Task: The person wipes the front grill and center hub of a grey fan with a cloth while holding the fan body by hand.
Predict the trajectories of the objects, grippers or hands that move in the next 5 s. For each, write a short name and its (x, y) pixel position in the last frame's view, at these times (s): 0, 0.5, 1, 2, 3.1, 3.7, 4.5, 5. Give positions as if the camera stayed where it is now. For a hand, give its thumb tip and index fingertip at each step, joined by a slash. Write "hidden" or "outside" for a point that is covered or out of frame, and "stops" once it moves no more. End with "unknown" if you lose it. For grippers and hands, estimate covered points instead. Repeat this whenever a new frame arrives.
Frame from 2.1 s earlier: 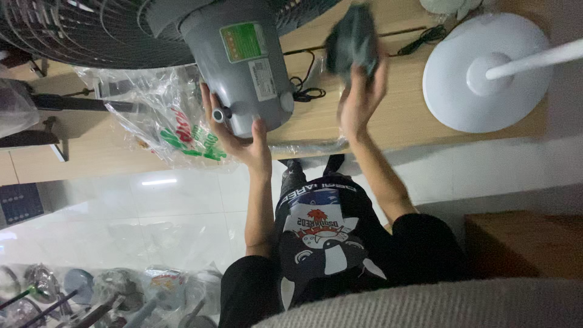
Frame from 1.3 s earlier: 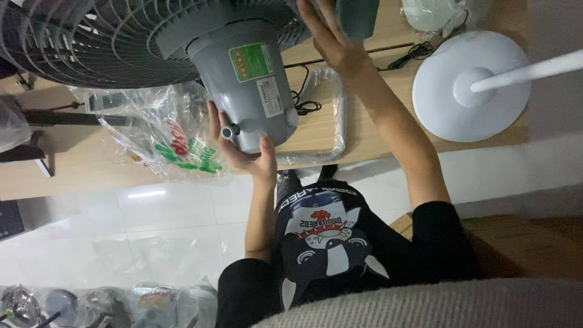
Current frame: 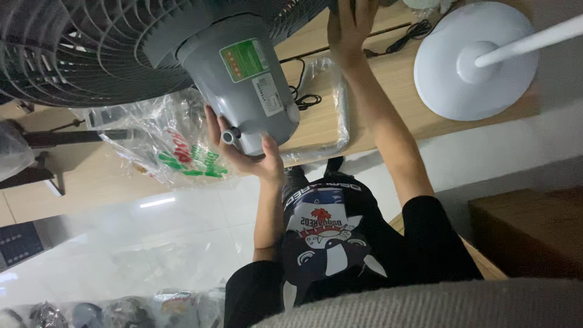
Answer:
grey electric fan: (191, 55) (196, 55) (198, 73) (255, 65) (201, 37) (167, 51) (155, 113) (198, 54)
grey-green cloth: (333, 5) (298, 32) (352, 19) hidden (210, 46) (280, 93) (288, 75) (292, 66)
left hand: (264, 136)/(219, 118) (263, 128)/(218, 107) (267, 127)/(220, 106) (187, 136)/(155, 127) outside (87, 24)/outside (156, 154)/(108, 125) (63, 44)/(87, 13)
right hand: outside (312, 54)/(307, 42) (322, 19)/(321, 13) (305, 91)/(307, 75) (207, 71)/(208, 51) (283, 95)/(287, 93) unknown

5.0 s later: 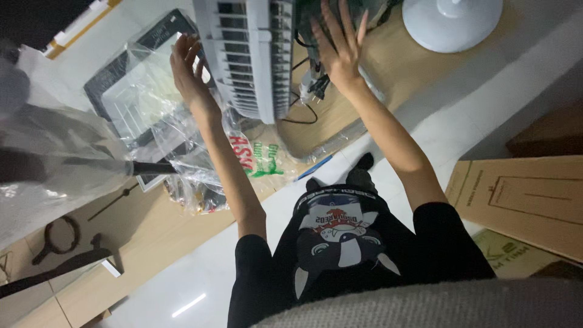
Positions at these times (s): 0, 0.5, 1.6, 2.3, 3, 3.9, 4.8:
grey electric fan: (260, 50) (269, 43) (291, 34) (293, 27) (292, 53) (273, 44) (302, 25)
grey-green cloth: (342, 23) (373, 16) (313, 106) (335, 122) (398, 71) hidden outside
left hand: (175, 57)/(182, 35) (231, 57)/(217, 35) outside outside (172, 25)/(172, 12) (219, 108)/(202, 116) (197, 66)/(199, 52)
right hand: (325, 33)/(317, 20) (361, 43)/(374, 12) (289, 138)/(284, 127) (281, 126)/(292, 121) (337, 104)/(386, 82) outside (255, 3)/outside

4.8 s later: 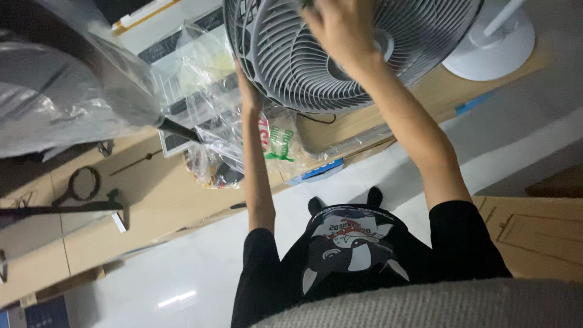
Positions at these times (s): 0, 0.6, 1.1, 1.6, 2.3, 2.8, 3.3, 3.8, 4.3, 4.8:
grey electric fan: (337, 46) (342, 44) (329, 51) (330, 69) (340, 53) (332, 60) (345, 55) (329, 54) (333, 50) (326, 57)
grey-green cloth: (305, 5) (307, 93) (378, 38) (414, 51) (299, 93) (391, 60) (301, 45) (422, 60) (325, 31) (359, 89)
left hand: (233, 64)/(238, 52) (249, 69)/(252, 58) (250, 73)/(263, 61) (282, 101)/(278, 89) (260, 74)/(262, 58) (265, 78)/(270, 66) (259, 79)/(267, 66) (264, 82)/(267, 68) (261, 83)/(267, 70) (257, 78)/(260, 63)
right hand: (296, 18)/(302, 3) (317, 108)/(314, 95) (366, 47)/(393, 37) (400, 46)/(404, 33) (296, 104)/(281, 101) (378, 77)/(402, 62) (298, 69)/(313, 46) (406, 68)/(436, 62) (317, 51)/(343, 26) (346, 105)/(361, 91)

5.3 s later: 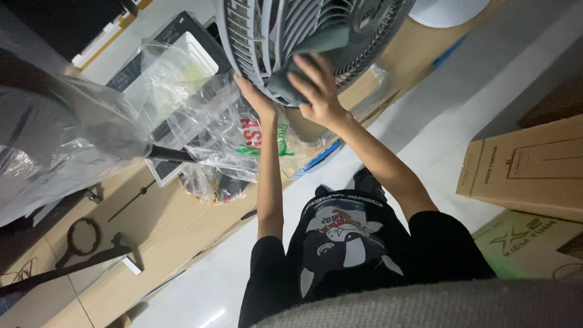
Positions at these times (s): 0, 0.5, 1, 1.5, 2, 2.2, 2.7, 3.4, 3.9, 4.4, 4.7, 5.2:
grey electric fan: (310, 41) (303, 48) (301, 52) (309, 54) (297, 53) (297, 49) (305, 47) (297, 54) (295, 56) (304, 54) (298, 58) (274, 60)
grey-green cloth: (305, 64) (368, 62) (311, 68) (302, 127) (328, 46) (293, 83) (319, 103) (297, 73) (348, 68) (326, 71) (347, 69) (346, 46)
left hand: (243, 82)/(241, 65) (225, 76)/(225, 57) (220, 89)/(219, 69) (222, 92)/(222, 75) (255, 106)/(242, 99) (259, 106)/(236, 105) (258, 96)/(232, 103) (252, 99)/(225, 105) (250, 104)/(228, 111) (302, 96)/(286, 93) (296, 96)/(287, 93) (326, 71)/(315, 56)
right hand: (295, 96)/(292, 76) (357, 79)/(372, 65) (295, 95)/(297, 80) (315, 139)/(302, 134) (320, 76)/(328, 57) (297, 102)/(286, 95) (331, 109)/(319, 109) (303, 85)/(292, 85) (348, 87)/(341, 84) (324, 93)/(317, 92) (354, 86)/(343, 83) (336, 81)/(338, 59)

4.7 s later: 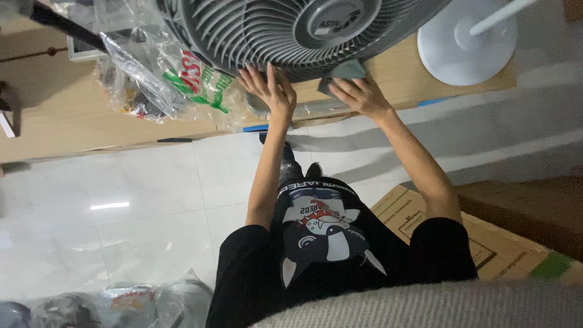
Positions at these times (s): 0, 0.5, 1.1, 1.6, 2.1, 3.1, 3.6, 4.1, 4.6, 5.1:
grey electric fan: (301, 33) (273, 19) outside outside outside outside outside outside outside outside
grey-green cloth: (343, 75) (352, 53) (455, 36) (421, 21) (451, 13) outside outside outside (438, 7) outside
left hand: (279, 72)/(270, 62) (320, 66)/(317, 43) (318, 63)/(315, 46) (322, 65)/(319, 50) (323, 65)/(321, 48) (257, 75)/(221, 73) (253, 59)/(199, 21) (250, 58)/(199, 18) (259, 57)/(202, 5) (262, 59)/(205, 6)
right hand: (341, 95)/(332, 86) (325, 80)/(337, 61) (424, 50)/(453, 39) (389, 41)/(410, 21) (440, 15)/outside outside outside outside (415, 14)/(454, 9) outside

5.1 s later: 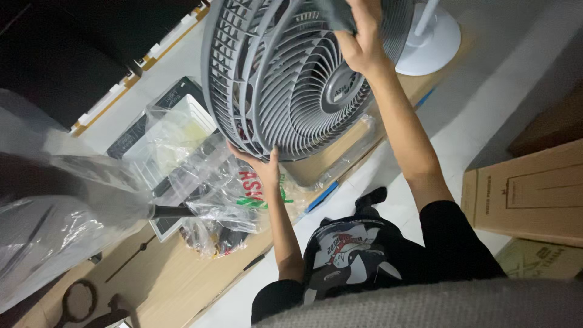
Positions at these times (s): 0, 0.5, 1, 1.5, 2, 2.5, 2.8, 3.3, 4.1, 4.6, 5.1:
grey electric fan: (301, 73) (302, 68) (305, 70) (307, 71) (309, 70) (308, 71) (308, 75) (305, 74) (307, 82) (301, 87) (310, 87)
grey-green cloth: (337, 14) (354, 68) (309, 35) (376, 73) (346, 40) (328, 76) (325, 80) (273, 124) (285, 138) (333, 113) (331, 107)
left hand: (279, 147)/(226, 142) (281, 150)/(229, 144) (281, 146)/(229, 140) (284, 149)/(232, 142) (284, 147)/(233, 141) (283, 148)/(232, 142) (285, 147)/(233, 140) (282, 147)/(231, 140) (276, 144)/(255, 132) (268, 154)/(235, 141) (272, 155)/(239, 141)
right hand: (341, 19)/outside (347, 81)/(365, 58) (312, 59)/(319, 17) (372, 84)/(386, 71) (341, 54)/(357, 32) (326, 97)/(347, 75) (320, 95)/(341, 74) (276, 150)/(265, 133) (287, 164)/(283, 149) (345, 117)/(351, 105) (331, 112)/(345, 97)

